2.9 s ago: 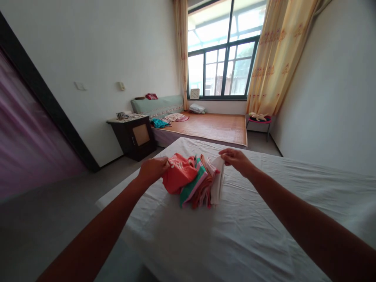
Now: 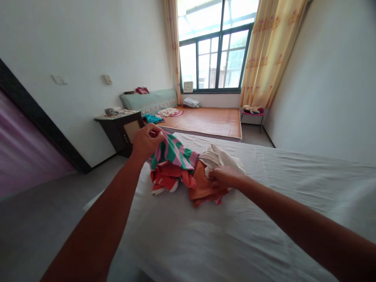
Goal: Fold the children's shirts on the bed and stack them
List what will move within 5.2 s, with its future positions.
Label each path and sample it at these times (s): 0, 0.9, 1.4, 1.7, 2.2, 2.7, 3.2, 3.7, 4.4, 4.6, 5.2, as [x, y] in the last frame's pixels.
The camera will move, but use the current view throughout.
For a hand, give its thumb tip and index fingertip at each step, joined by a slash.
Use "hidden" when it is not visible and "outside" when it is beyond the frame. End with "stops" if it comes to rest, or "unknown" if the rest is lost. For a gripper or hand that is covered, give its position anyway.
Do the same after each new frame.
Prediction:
coral red shirt with white lettering: [168, 179] [168, 179] [168, 179] [168, 179] [168, 179] [168, 179] [168, 179] [168, 179] [169, 186] [180, 181] [185, 178]
cream white shirt: [222, 161] [222, 161] [222, 161] [222, 161] [222, 161] [222, 161] [222, 161] [222, 161] [228, 181] [224, 176] [204, 144]
green and pink striped shirt: [173, 153] [166, 172] [168, 173] [175, 154] [173, 157] [173, 157] [173, 157] [173, 157] [173, 152] [184, 142] [215, 167]
rust orange shirt: [204, 186] [210, 134] [206, 174] [195, 150] [195, 170] [195, 170] [195, 170] [195, 170] [193, 201] [201, 198] [222, 159]
light pink shirt: [218, 200] [218, 200] [218, 200] [218, 200] [209, 195] [238, 154] [217, 163] [205, 153] [197, 171] [198, 163] [204, 184]
left hand: [162, 135]/[162, 135] [157, 148]/[156, 148] [167, 144]/[166, 144] [172, 148]/[171, 148] [174, 167]/[177, 163] [177, 166]/[180, 163] [185, 164]/[189, 164] unknown
right hand: [212, 182]/[213, 181] [216, 92]/[212, 97] [208, 121]/[213, 120] [209, 137]/[210, 138] [218, 184]/[217, 185] [226, 127]/[228, 129] [231, 110]/[236, 109] [216, 90]/[217, 90] [209, 168]/[211, 156] [199, 155]/[199, 147] [227, 150]/[225, 152]

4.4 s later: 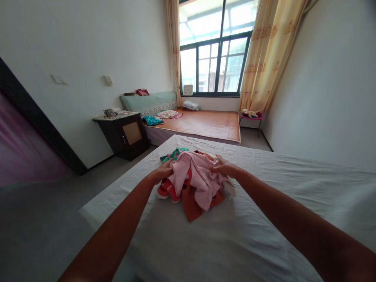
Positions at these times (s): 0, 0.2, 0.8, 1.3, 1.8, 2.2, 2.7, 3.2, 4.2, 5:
coral red shirt with white lettering: [169, 190] [181, 184] [185, 181] [181, 168] [169, 182] [162, 177] stops
cream white shirt: [228, 186] [224, 180] [204, 147] stops
green and pink striped shirt: [173, 155] [185, 145] [215, 171] [210, 163] [200, 161] [207, 160] [258, 181] [276, 207] [282, 212] [272, 201]
rust orange shirt: [193, 205] [201, 202] [231, 169] stops
light pink shirt: [197, 175] [199, 166] [206, 186] stops
left hand: [180, 168]/[180, 162] [187, 155]/[186, 149] [168, 174]/[170, 174] [166, 148]/[165, 146] [169, 170]/[176, 161] [197, 160]/[203, 151] [285, 173]/[288, 157] [246, 182]/[247, 179] [251, 190]/[251, 187] [244, 181]/[244, 181]
right hand: [209, 172]/[212, 159] [200, 158]/[200, 151] [227, 154]/[225, 155] [211, 149]/[209, 147] [229, 168]/[225, 164] [237, 192]/[232, 191] [308, 187]/[298, 188] [326, 198]/[318, 192] [345, 248]/[325, 214] [329, 210]/[321, 200]

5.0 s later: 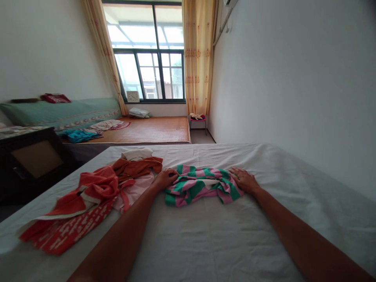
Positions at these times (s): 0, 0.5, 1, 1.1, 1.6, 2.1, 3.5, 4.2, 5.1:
green and pink striped shirt: [203, 185] [204, 181] [197, 174] [196, 180] [202, 180] [207, 181] [203, 199] [204, 197] [208, 196]
left hand: [177, 176]/[178, 177] [173, 166]/[173, 165] [164, 151]/[164, 147] [169, 159]/[169, 154] [172, 192]/[173, 190] [176, 191]/[179, 187] [172, 171]/[171, 174] [178, 177]/[177, 169] [178, 177]/[176, 171]
right hand: [233, 176]/[230, 171] [243, 171]/[240, 169] [257, 157]/[260, 148] [250, 163]/[249, 157] [239, 179]/[234, 179] [233, 198]/[228, 191] [227, 164]/[227, 164] [230, 179]/[239, 182] [239, 167]/[239, 168]

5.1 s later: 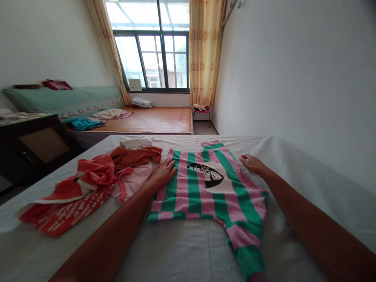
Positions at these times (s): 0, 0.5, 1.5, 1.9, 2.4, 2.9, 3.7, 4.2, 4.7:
green and pink striped shirt: [206, 188] [205, 185] [202, 186] [206, 185] [206, 185] [205, 183] [203, 171] [204, 167] [205, 175]
left hand: [176, 168]/[175, 162] [176, 168]/[175, 161] [178, 169]/[180, 161] [174, 166]/[174, 159] [176, 202]/[182, 197] [170, 215]/[178, 214] [170, 175]/[169, 173] [169, 169]/[169, 163] [165, 186]/[166, 184]
right hand: [241, 160]/[241, 161] [232, 151]/[234, 149] [200, 160]/[196, 155] [233, 165]/[231, 157] [257, 180]/[255, 180] [264, 195]/[259, 187] [247, 168]/[247, 168] [248, 165]/[248, 158] [254, 184]/[255, 186]

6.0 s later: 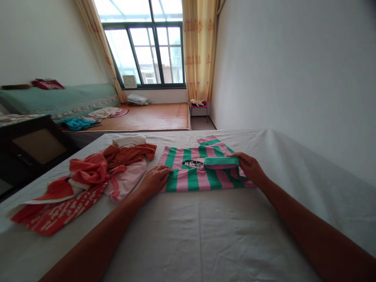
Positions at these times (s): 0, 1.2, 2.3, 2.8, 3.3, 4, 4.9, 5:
green and pink striped shirt: [201, 170] [204, 170] [203, 167] [201, 170] [193, 168] stops
left hand: [169, 175]/[175, 172] [211, 152]/[208, 149] [212, 175]/[223, 174] [204, 166]/[209, 169] [221, 171]/[226, 170] [173, 163]/[175, 156] [167, 157]/[167, 155] [164, 151]/[166, 151]
right hand: [235, 160]/[227, 157] [241, 166]/[239, 163] [243, 160]/[240, 162] [236, 163]/[232, 160] [225, 173]/[220, 164] [225, 175]/[222, 163] [224, 150]/[224, 147] [224, 145]/[224, 143]

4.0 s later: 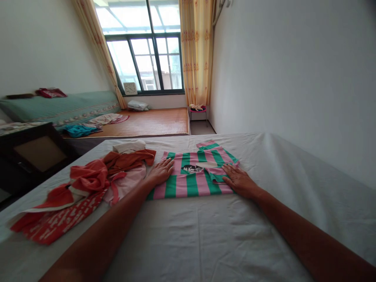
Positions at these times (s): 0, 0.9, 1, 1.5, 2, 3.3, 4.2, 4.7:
green and pink striped shirt: [194, 175] [194, 175] [194, 175] [195, 175] [194, 180] [193, 180] [193, 180] [201, 179]
left hand: [173, 168]/[174, 161] [166, 162]/[166, 160] [164, 156]/[166, 156] [165, 152]/[166, 153] [159, 179]/[161, 180] [221, 182]/[222, 171] [160, 174]/[156, 173] [165, 171]/[162, 171]
right hand: [224, 179]/[221, 168] [223, 155]/[223, 151] [223, 150]/[223, 148] [213, 144]/[215, 145] [236, 181]/[232, 178] [222, 179]/[217, 168] [230, 172]/[223, 168] [244, 165]/[238, 164]

